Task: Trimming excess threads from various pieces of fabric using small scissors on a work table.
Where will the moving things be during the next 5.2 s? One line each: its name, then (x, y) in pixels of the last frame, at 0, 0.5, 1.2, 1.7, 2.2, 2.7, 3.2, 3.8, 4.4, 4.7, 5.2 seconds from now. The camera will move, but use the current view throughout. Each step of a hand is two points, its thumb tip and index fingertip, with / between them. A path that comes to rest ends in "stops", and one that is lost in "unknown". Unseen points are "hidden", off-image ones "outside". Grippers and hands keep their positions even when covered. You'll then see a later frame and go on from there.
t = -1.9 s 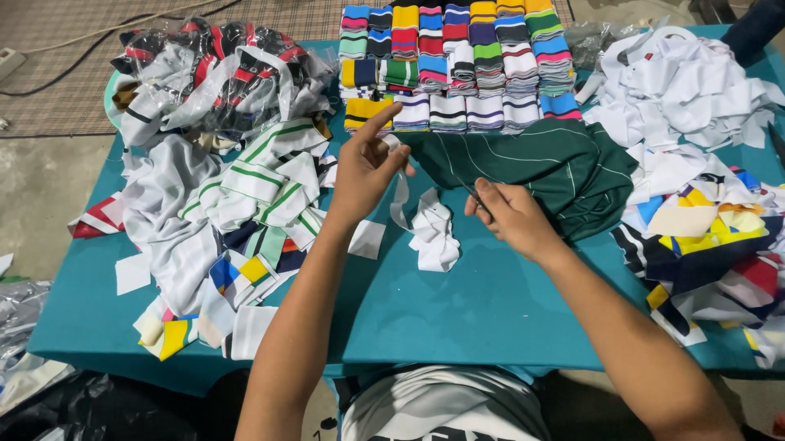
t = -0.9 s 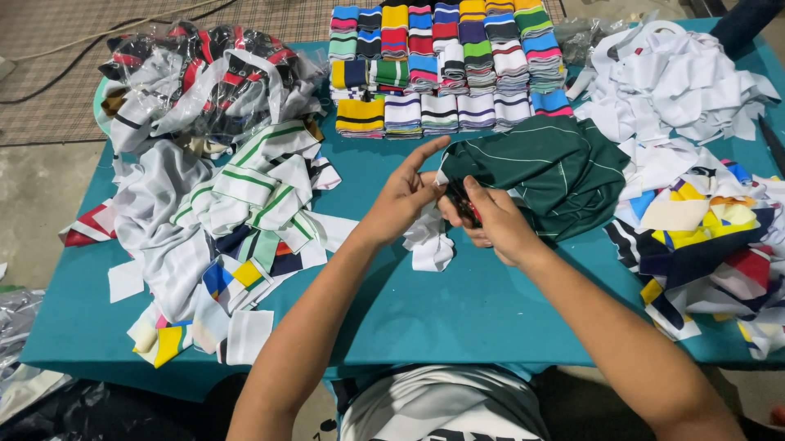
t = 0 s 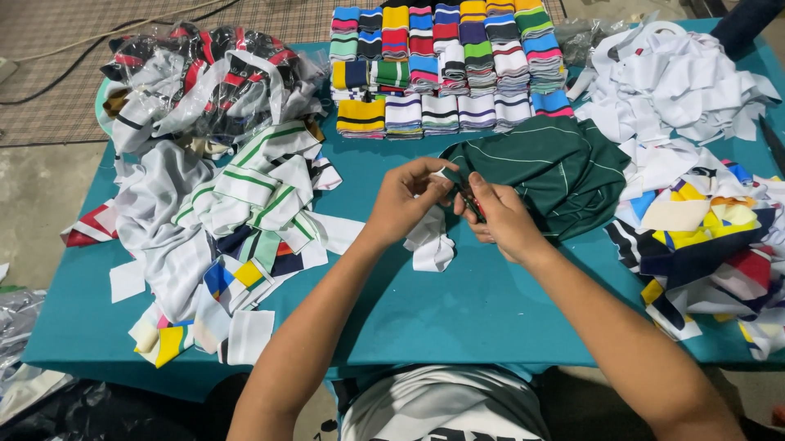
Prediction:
dark green pinstriped fabric: (546, 172) (545, 172) (551, 169) (551, 169) (551, 169) (551, 169) (551, 169) (551, 169) (576, 168) (566, 170) (566, 170)
white fabric strip: (429, 240) (430, 238) (429, 237) (431, 237) (431, 236) (431, 237) (430, 236) (429, 235) (423, 227) (437, 231) (456, 189)
small red-handled thread snips: (469, 200) (468, 195) (477, 209) (476, 206) (476, 205) (472, 204) (471, 205) (489, 167) (521, 163) (512, 174) (473, 190)
left hand: (449, 182)/(459, 166) (453, 185)/(454, 172) (456, 193)/(458, 182) (458, 196)/(461, 186) (458, 197)/(462, 186) (460, 199)/(462, 188) (457, 200)/(459, 189) (448, 190)/(461, 175) (428, 180)/(442, 157) (436, 222)/(446, 212) (452, 187)/(459, 176)
right hand: (473, 173)/(457, 211) (474, 171)/(459, 211) (473, 172)/(463, 218) (470, 181)/(473, 224) (471, 184)/(477, 225) (468, 185)/(476, 226) (464, 184)/(472, 223) (482, 167)/(476, 189) (519, 164)/(516, 148) (484, 171)/(496, 145) (447, 202)/(454, 176)

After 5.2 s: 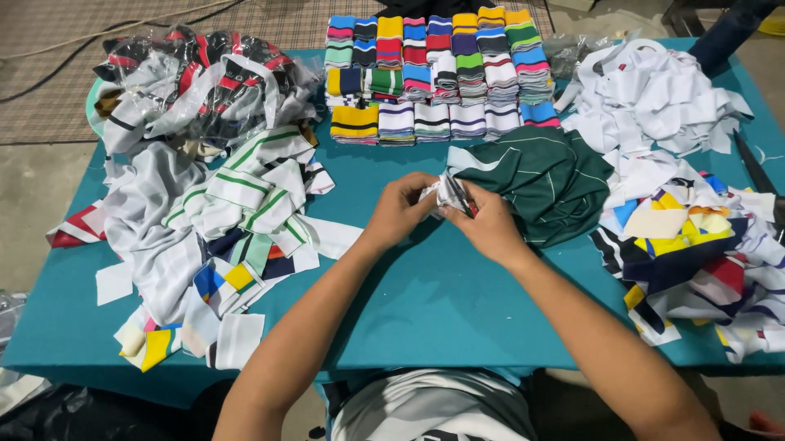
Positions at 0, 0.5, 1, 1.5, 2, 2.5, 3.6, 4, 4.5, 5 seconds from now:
dark green pinstriped fabric: (542, 181) (542, 181) (541, 181) (511, 184) (455, 201) (478, 207) (431, 188) (450, 162) (517, 155) (470, 213)
white fabric strip: (446, 195) (464, 179) (717, 76) hidden hidden hidden hidden hidden hidden hidden
small red-handled thread snips: (462, 196) (482, 186) (517, 172) (548, 160) (544, 186) (596, 168) (525, 202) (666, 133) (620, 152) (583, 167)
left hand: (442, 193)/(449, 182) (460, 200)/(459, 181) (450, 211)/(455, 195) (422, 179)/(426, 174) (332, 147)/(320, 132) (431, 193)/(426, 190) (333, 154)/(336, 134) (314, 155)/(298, 139) (344, 103)/(326, 104) (418, 194)/(410, 152)
right hand: (437, 208)/(444, 182) (461, 195)/(461, 193) (694, 71)/(748, 66) (529, 165)/(540, 149) (518, 208)/(526, 188) (575, 193)/(581, 192) (503, 241)/(517, 231) (605, 145)/(623, 137) (675, 136)/(666, 129) (554, 185)/(566, 176)

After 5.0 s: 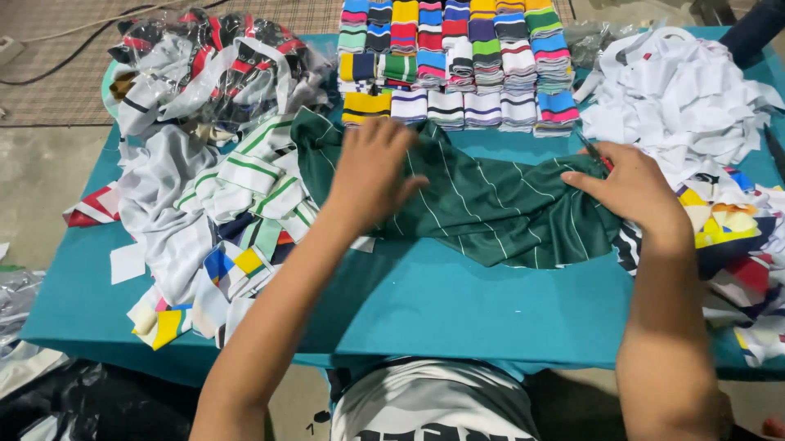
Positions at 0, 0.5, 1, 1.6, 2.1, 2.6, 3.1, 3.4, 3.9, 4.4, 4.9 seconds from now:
dark green pinstriped fabric: (478, 202) (443, 173) (459, 171) (499, 145) (474, 177) (484, 173) (479, 158) (445, 180) (486, 127) (479, 153) (473, 178)
small red-handled thread snips: (597, 157) (576, 155) (606, 130) (720, 114) (655, 126) (673, 115) (668, 119) (565, 162) (637, 95) (608, 82) (575, 126)
left hand: (425, 182)/(418, 138) (489, 215)/(493, 203) (393, 171)/(396, 148) (308, 133)/(331, 105) (358, 178)/(383, 152) (407, 154)/(404, 153) (332, 112)/(344, 142) (365, 160)/(331, 113) (361, 129)/(378, 110) (377, 157)/(357, 103) (373, 189)/(369, 126)
right hand: (567, 175)/(580, 166) (532, 184)/(528, 158) (572, 126)/(568, 127) (678, 130)/(695, 107) (616, 130)/(638, 117) (618, 137)/(634, 123) (624, 132)/(637, 131) (535, 215)/(557, 151) (594, 123)/(590, 103) (619, 119)/(583, 101) (541, 179)/(551, 150)

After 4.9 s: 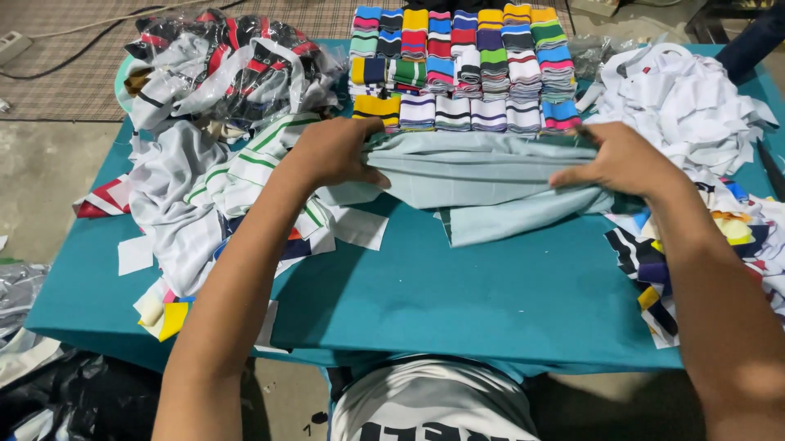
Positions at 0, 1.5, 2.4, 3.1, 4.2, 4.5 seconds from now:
dark green pinstriped fabric: (485, 181) (483, 178) (484, 154) (524, 147) (512, 167) (505, 186)
small red-handled thread snips: (584, 135) (582, 225) (459, 228) (508, 194) (564, 195) (532, 205)
left hand: (387, 188)/(385, 128) (340, 254)/(365, 219) (411, 220)/(420, 183) (404, 259)/(408, 256) (365, 143)/(369, 127) (366, 155)/(363, 131)
right hand: (550, 185)/(560, 158) (557, 226)/(579, 222) (443, 250)/(441, 201) (500, 204)/(488, 156) (520, 210)/(537, 206) (503, 218)/(506, 194)

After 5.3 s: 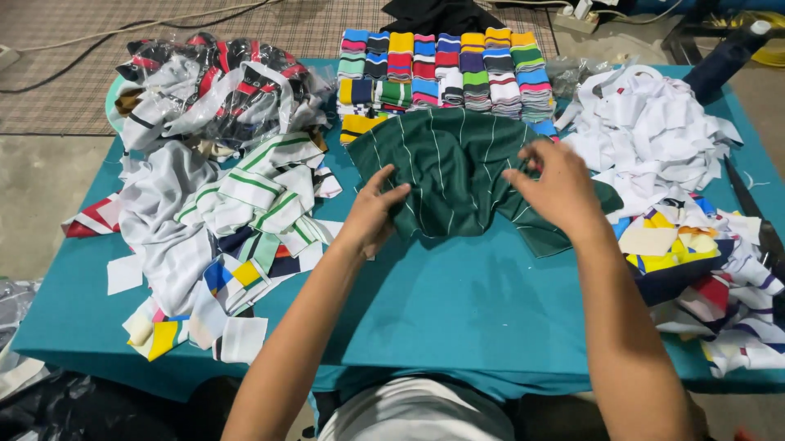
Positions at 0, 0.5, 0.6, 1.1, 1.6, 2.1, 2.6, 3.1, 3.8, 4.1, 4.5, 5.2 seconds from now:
dark green pinstriped fabric: (472, 174) (486, 173) stops
small red-handled thread snips: (501, 216) (494, 206) (495, 205) (498, 200) (503, 199) (507, 194) (473, 203) (462, 204) (454, 223) stops
left hand: (409, 185)/(393, 163) (424, 194)/(407, 150) (420, 182)/(404, 169) (427, 175)/(417, 196) (433, 188)/(403, 135) (439, 192)/(435, 158) (424, 189)/(411, 144) (419, 185)/(421, 165) (417, 187)/(407, 146) (432, 193)/(422, 145) (438, 200)/(425, 143) (438, 200)/(428, 142)
right hand: (508, 177)/(522, 161) (472, 190)/(481, 205) (478, 187)/(491, 212) (475, 191)/(479, 195) (478, 184)/(483, 189) (474, 191)/(482, 193) (465, 202)/(450, 199) (449, 205)/(441, 213) (461, 201)/(437, 222) (455, 203)/(433, 222) (456, 200)/(441, 220) (456, 201)/(443, 225)

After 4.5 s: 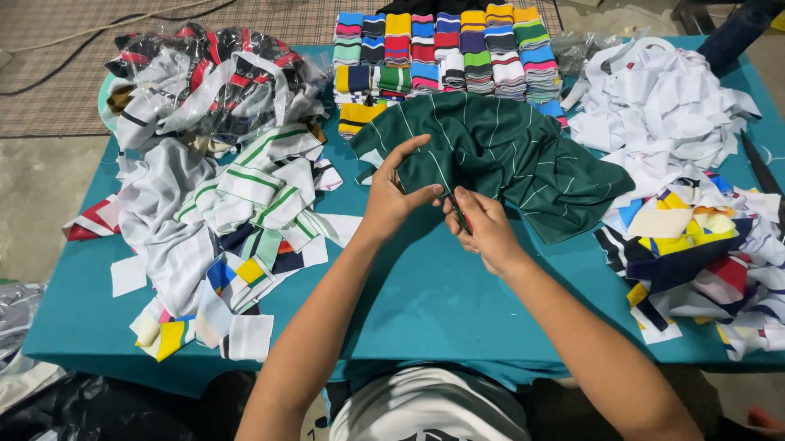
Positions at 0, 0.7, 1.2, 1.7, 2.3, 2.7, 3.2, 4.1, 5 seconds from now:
left hand: (440, 189)/(425, 130) (440, 189)/(428, 128) (442, 191)/(431, 133) (441, 189)/(429, 131) (445, 193)/(433, 132) (447, 199)/(435, 140) (448, 198)/(436, 139) (455, 207)/(449, 145) (455, 214)/(452, 147)

